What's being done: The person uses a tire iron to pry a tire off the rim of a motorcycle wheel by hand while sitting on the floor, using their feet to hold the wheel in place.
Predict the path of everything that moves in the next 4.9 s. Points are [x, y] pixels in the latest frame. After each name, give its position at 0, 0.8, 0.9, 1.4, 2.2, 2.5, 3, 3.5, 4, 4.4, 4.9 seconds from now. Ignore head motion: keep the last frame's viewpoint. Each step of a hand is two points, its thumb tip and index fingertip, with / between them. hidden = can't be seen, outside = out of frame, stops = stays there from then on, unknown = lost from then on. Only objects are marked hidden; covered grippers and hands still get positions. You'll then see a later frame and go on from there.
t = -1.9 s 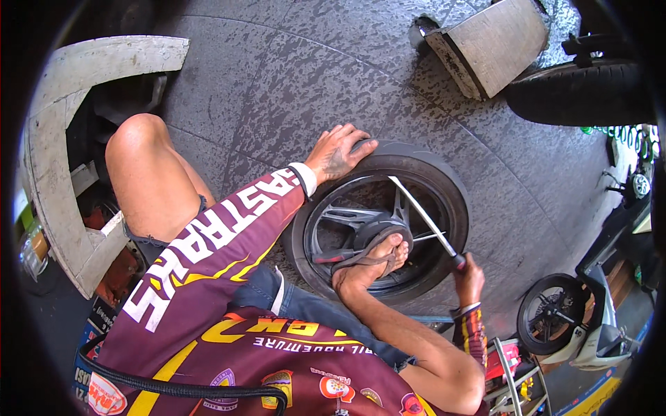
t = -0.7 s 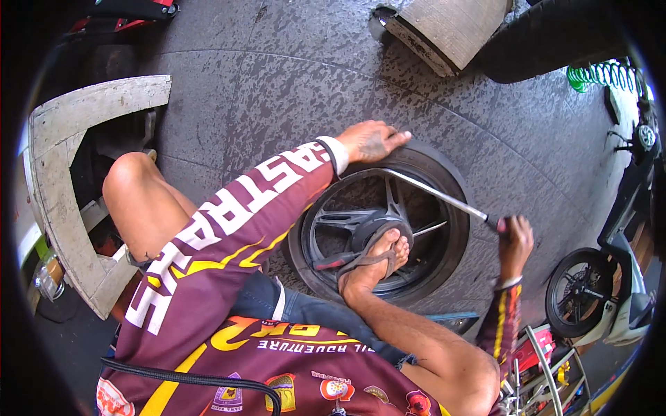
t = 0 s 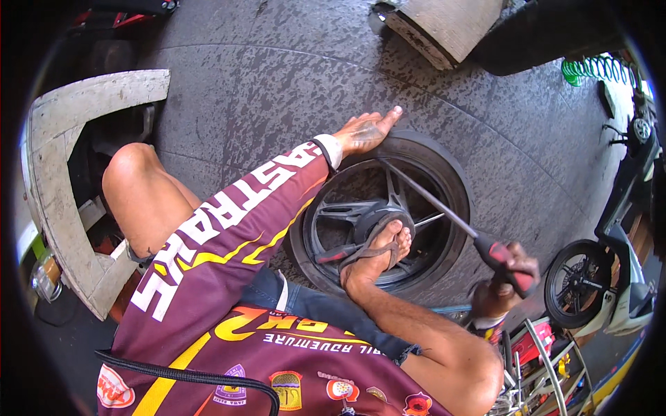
tire iron with red-black handle: [456, 219] [443, 212] [447, 220] [449, 184] [436, 168] [436, 170] [432, 167] [456, 173] [421, 168] [424, 162] [435, 167]
left hand: [399, 111]/[389, 123] [394, 130]/[395, 126] [405, 126]/[399, 129] [408, 151]/[407, 132] [469, 184]/[469, 173] [476, 188]/[471, 178] [475, 180]/[473, 172] [476, 159]/[472, 155] [345, 113]/[336, 127] [351, 115]/[342, 125] [351, 112]/[336, 124]
right hand: [486, 289]/[503, 262] [487, 286]/[496, 282] [482, 284]/[494, 275] [501, 204]/[502, 198] [502, 180]/[500, 176] [507, 190]/[505, 186] [503, 178]/[499, 175] [491, 183]/[495, 179] [482, 175]/[487, 171] [486, 171]/[491, 169] [506, 155]/[510, 153]

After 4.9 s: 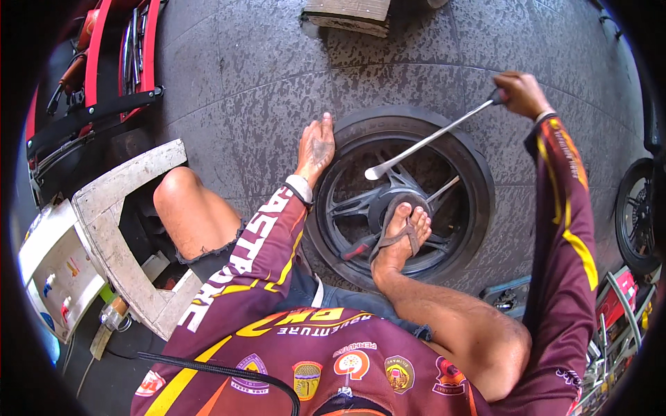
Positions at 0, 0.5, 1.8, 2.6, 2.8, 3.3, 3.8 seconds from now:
motorcycle wheel with black tire: [398, 205] [390, 202] [374, 214] [374, 214] [374, 214] [388, 216] [396, 207]
tire iron with red-black handle: [439, 133] [525, 149] [491, 239] [495, 233] stops
tire iron with red-black handle: [401, 219] [401, 219] [401, 219] [398, 224] [394, 231] [393, 264] [490, 388]
left hand: [328, 114]/[327, 129] [377, 143]/[367, 106] [394, 111]/[417, 129] [363, 259]/[359, 240] [375, 273]/[372, 253] [375, 195]/[372, 185] [370, 207]/[375, 190]
right hand: [506, 90]/[508, 86] [533, 213]/[541, 215] [454, 277]/[459, 268] [410, 233]/[403, 218] [402, 247]/[396, 232] [414, 235]/[415, 222] [538, 389]/[567, 344]

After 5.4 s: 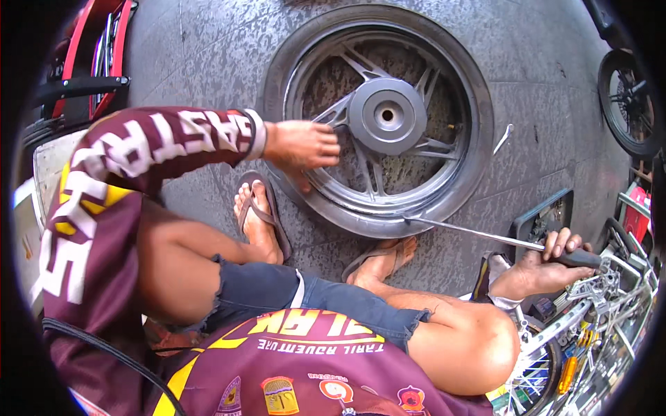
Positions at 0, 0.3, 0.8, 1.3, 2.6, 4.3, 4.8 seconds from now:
motorcycle wheel with black tire: [382, 119] [375, 116] [432, 92] [435, 93] [431, 88] stops
tire iron with red-black handle: [505, 240] [473, 253] [475, 274] [448, 255] [450, 253] [476, 109] [463, 110]
left hand: [298, 186]/[326, 155] [304, 195]/[306, 167] [404, 183]/[388, 160] [407, 182]/[390, 158] [407, 175]/[390, 153] [411, 185]/[404, 155] [445, 174]/[436, 163]
right hand: [592, 269]/[586, 237] [545, 294]/[541, 274] [523, 352]/[525, 331] [476, 347]/[480, 331] [414, 327]/[410, 316] [512, 18]/[521, 11] [474, 47]/[486, 41]

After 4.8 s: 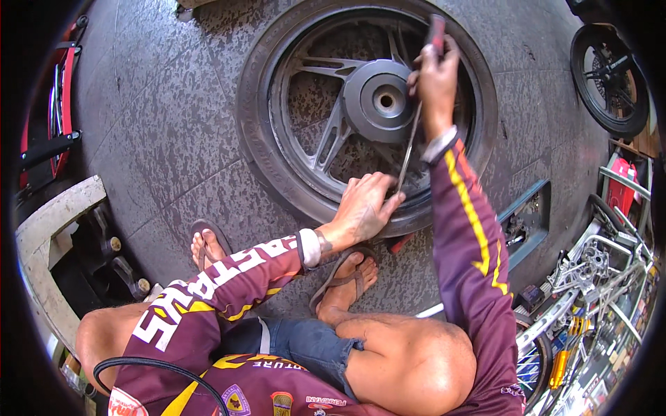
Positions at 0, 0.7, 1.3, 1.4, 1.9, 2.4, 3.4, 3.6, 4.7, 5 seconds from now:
motorcycle wheel with black tire: [373, 107] [361, 115] [380, 105] [374, 106] [368, 114] [374, 110] [366, 107] [376, 106] [370, 110] [371, 112]
tire iron with red-black handle: [416, 120] [486, 157] [376, 156] [366, 156] [434, 269] [334, 350] [475, 250] [497, 266] [457, 244] [457, 244]
left hand: [399, 197]/[390, 184] [345, 167]/[366, 144] [325, 162]/[338, 141] [314, 165]/[330, 148] [330, 170]/[347, 150] [303, 168]/[305, 140] [284, 87]/[292, 77] [297, 93]/[293, 84] [428, 105]/[424, 89] [421, 109]/[418, 94]
right hand: [423, 45]/[439, 34] [577, 159]/[559, 113] [395, 218]/[392, 187] [366, 209]/[362, 173] [428, 355]/[474, 295] [368, 406]/[403, 385] [485, 333]/[499, 323] [483, 314]/[493, 312] [407, 207]/[423, 199] [395, 205]/[407, 207]

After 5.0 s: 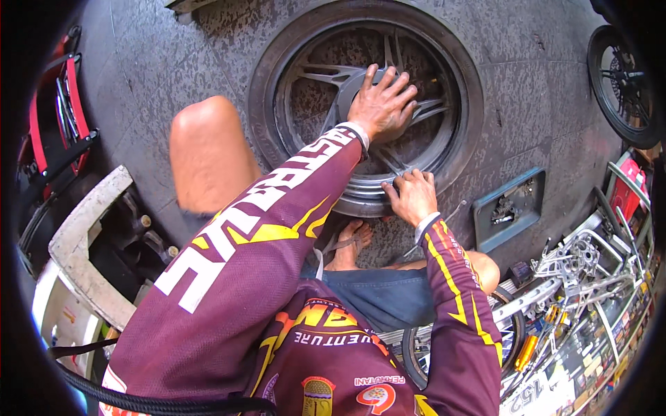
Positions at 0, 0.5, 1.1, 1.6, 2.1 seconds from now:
right hand: [386, 184]/[398, 185] [370, 191]/[382, 192] [384, 190]/[391, 193] [340, 196]/[354, 196] [348, 193]/[360, 194]

